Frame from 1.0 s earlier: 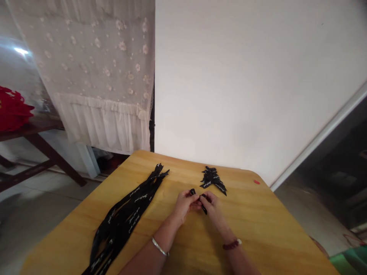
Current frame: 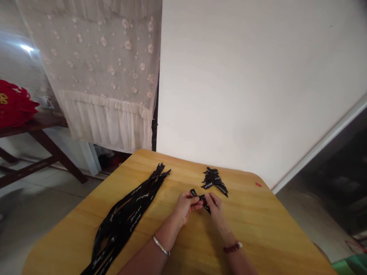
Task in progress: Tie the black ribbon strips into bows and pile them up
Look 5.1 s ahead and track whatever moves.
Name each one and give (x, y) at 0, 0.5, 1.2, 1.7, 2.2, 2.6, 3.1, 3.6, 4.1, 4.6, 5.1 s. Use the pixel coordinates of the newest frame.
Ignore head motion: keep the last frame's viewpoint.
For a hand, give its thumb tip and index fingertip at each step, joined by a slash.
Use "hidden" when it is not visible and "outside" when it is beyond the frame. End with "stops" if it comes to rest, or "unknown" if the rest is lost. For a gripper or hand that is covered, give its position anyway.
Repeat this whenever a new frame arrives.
black ribbon bow with white lettering: (200, 198) (200, 198) (201, 198) (198, 195) (196, 194) (200, 200) (200, 202) (208, 219) (204, 228) (200, 235) (198, 240)
left hand: (201, 198)/(198, 197) (201, 197)/(198, 197) (202, 200)/(199, 197) (198, 196)/(195, 196) (197, 195)/(194, 193) (201, 196)/(199, 197) (196, 192)/(197, 196) (200, 209)/(203, 212) (205, 230)/(202, 227) (200, 235)/(195, 235) (199, 241)/(194, 237)
right hand: (206, 194)/(206, 202) (203, 196)/(204, 202) (204, 197)/(203, 200) (209, 192)/(203, 198) (204, 198)/(202, 202) (204, 197)/(207, 205) (204, 199)/(208, 208) (216, 217)/(215, 222) (210, 227)/(209, 231) (214, 234)/(207, 240) (212, 243)/(208, 249)

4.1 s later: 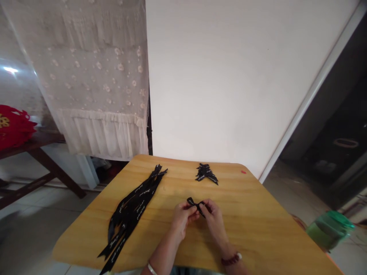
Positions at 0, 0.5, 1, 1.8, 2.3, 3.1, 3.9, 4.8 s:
black ribbon bow with white lettering: (197, 205) (193, 210) (192, 214) (194, 217) (197, 226) (193, 216) (197, 212) (196, 194)
left hand: (198, 207)/(195, 206) (193, 210)/(190, 212) (193, 214)/(189, 213) (196, 217)/(195, 218) (198, 225)/(198, 225) (193, 218)/(192, 214) (188, 214)/(187, 214) (196, 196)/(195, 194)
right hand: (201, 204)/(201, 207) (203, 206)/(199, 213) (202, 212)/(200, 219) (199, 214)/(203, 223) (197, 210)/(196, 219) (201, 204)/(197, 213) (198, 208)/(199, 214) (197, 195)/(197, 192)

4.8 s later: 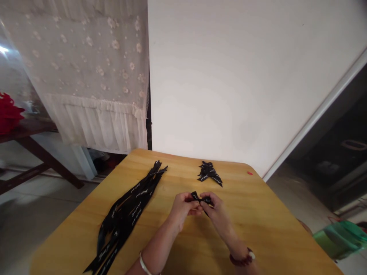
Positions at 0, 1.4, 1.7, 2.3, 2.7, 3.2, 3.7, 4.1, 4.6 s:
black ribbon bow with white lettering: (200, 200) (200, 189) (200, 190) (197, 191) (199, 189) (201, 189) (201, 191) (203, 189) (197, 188)
left hand: (201, 203)/(199, 200) (201, 189)/(200, 188) (199, 185)/(199, 189) (195, 184)/(196, 188) (201, 190)/(200, 189) (202, 191)/(198, 189) (198, 186)/(196, 190) (199, 188)/(196, 187) (198, 189)/(196, 189)
right hand: (201, 202)/(201, 197) (204, 185)/(205, 193) (203, 185)/(206, 194) (203, 186)/(205, 194) (203, 186)/(206, 194) (201, 189)/(201, 190) (201, 190)/(202, 192) (203, 189)/(203, 190) (201, 190)/(201, 189)

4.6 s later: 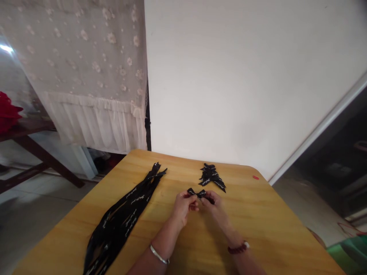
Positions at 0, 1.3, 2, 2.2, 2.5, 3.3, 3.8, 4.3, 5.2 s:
black ribbon bow with white lettering: (198, 195) (205, 209) (206, 213) (204, 205) (199, 198) (198, 200) (198, 200) (198, 200) (206, 213)
left hand: (199, 197)/(196, 197) (206, 207)/(207, 207) (208, 212)/(207, 212) (204, 204)/(203, 202) (198, 198)/(197, 196) (198, 194)/(197, 195) (195, 191)/(196, 195) (194, 190)/(195, 195) (208, 213)/(209, 214)
right hand: (202, 198)/(202, 196) (202, 198)/(204, 203) (200, 199)/(203, 204) (210, 190)/(205, 196) (208, 191)/(205, 199) (201, 197)/(204, 204) (202, 196)/(205, 204) (202, 196)/(207, 204) (200, 200)/(202, 205)

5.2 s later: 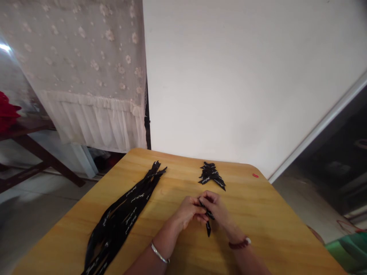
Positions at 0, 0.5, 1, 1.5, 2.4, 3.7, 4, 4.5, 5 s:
black ribbon bow with white lettering: (205, 211) (199, 196) (200, 198) (200, 195) (193, 191) (201, 197) (202, 197) (220, 191) (214, 178)
left hand: (208, 211)/(208, 211) (200, 196)/(197, 195) (196, 190)/(194, 196) (200, 197)/(198, 195) (195, 192)/(192, 191) (194, 188)/(194, 196) (199, 192)/(198, 195) (195, 190)/(195, 193) (197, 194)/(198, 198)
right hand: (200, 198)/(202, 203) (208, 189)/(203, 196) (201, 196)/(204, 201) (202, 194)/(205, 199) (201, 199)/(202, 206) (203, 195)/(205, 201) (204, 194)/(207, 200) (223, 188)/(223, 192) (222, 176)/(222, 178)

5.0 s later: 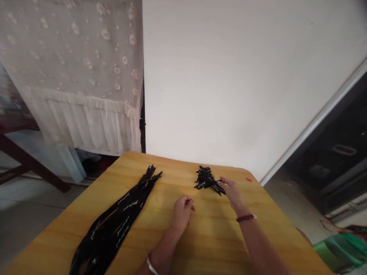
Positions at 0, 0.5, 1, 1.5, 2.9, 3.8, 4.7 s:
left hand: (193, 200)/(194, 204) (194, 201)/(195, 206) (194, 201)/(195, 206) (193, 201)/(195, 206) (193, 201)/(195, 208) (193, 202)/(196, 207) (114, 199)/(113, 202)
right hand: (217, 181)/(218, 183) (210, 182)/(211, 186) (212, 182)/(211, 186) (214, 180)/(216, 178) (195, 179)/(199, 171) (217, 195)/(211, 194) (203, 208)/(202, 207)

